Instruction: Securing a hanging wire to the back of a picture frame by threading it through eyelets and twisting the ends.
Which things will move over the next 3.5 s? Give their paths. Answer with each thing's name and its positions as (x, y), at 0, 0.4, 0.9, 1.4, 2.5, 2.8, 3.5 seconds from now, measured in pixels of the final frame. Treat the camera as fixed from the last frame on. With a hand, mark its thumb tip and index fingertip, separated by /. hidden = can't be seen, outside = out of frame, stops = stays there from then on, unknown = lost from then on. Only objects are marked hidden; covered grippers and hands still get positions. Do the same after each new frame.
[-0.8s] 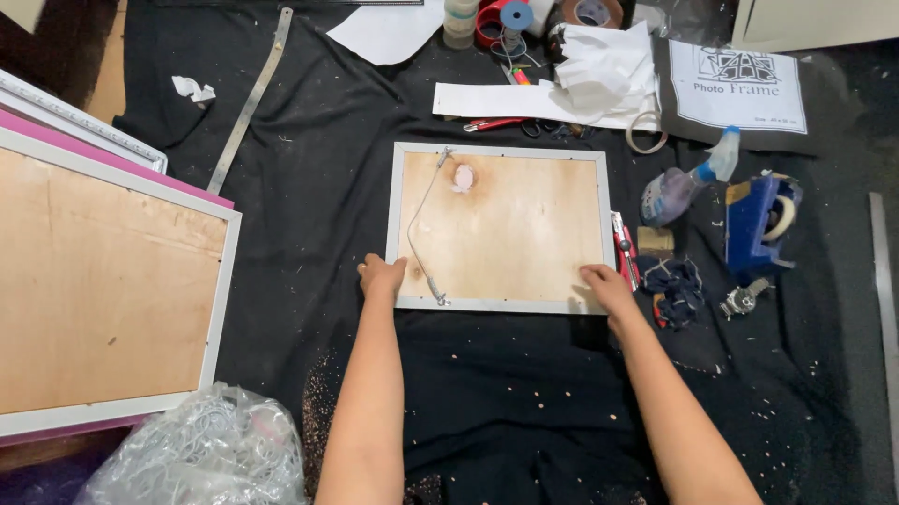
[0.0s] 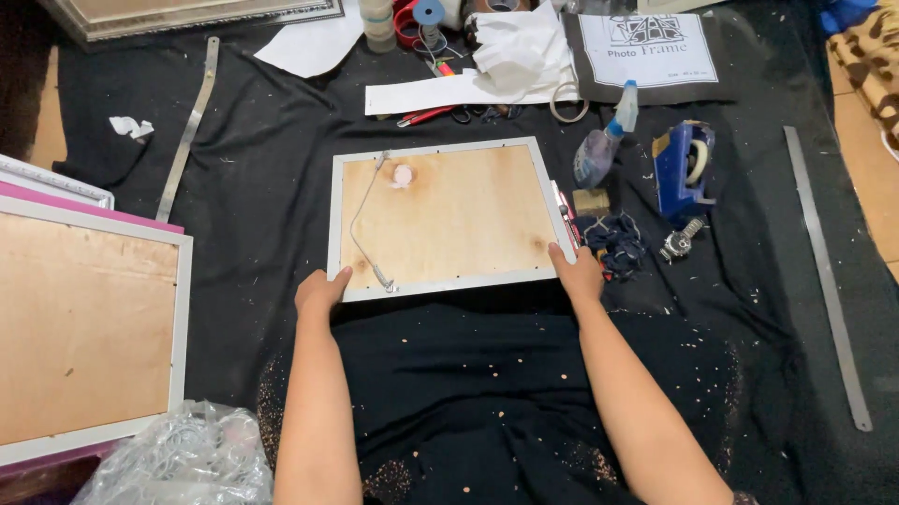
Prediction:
silver picture frame with hanging wire: (447, 217) (443, 223) (438, 230) (429, 213) (422, 213) (428, 202) (434, 201)
left hand: (350, 267)/(323, 278) (334, 275)/(304, 259) (278, 305)/(295, 264) (321, 258)/(316, 231) (306, 233)/(298, 217) (303, 222)/(287, 212) (321, 227)/(325, 250)
right hand: (551, 245)/(571, 256) (567, 240)/(570, 228) (578, 206)/(585, 234) (585, 172)/(583, 193) (534, 211)/(531, 188) (545, 204)/(540, 180) (539, 193)/(534, 188)

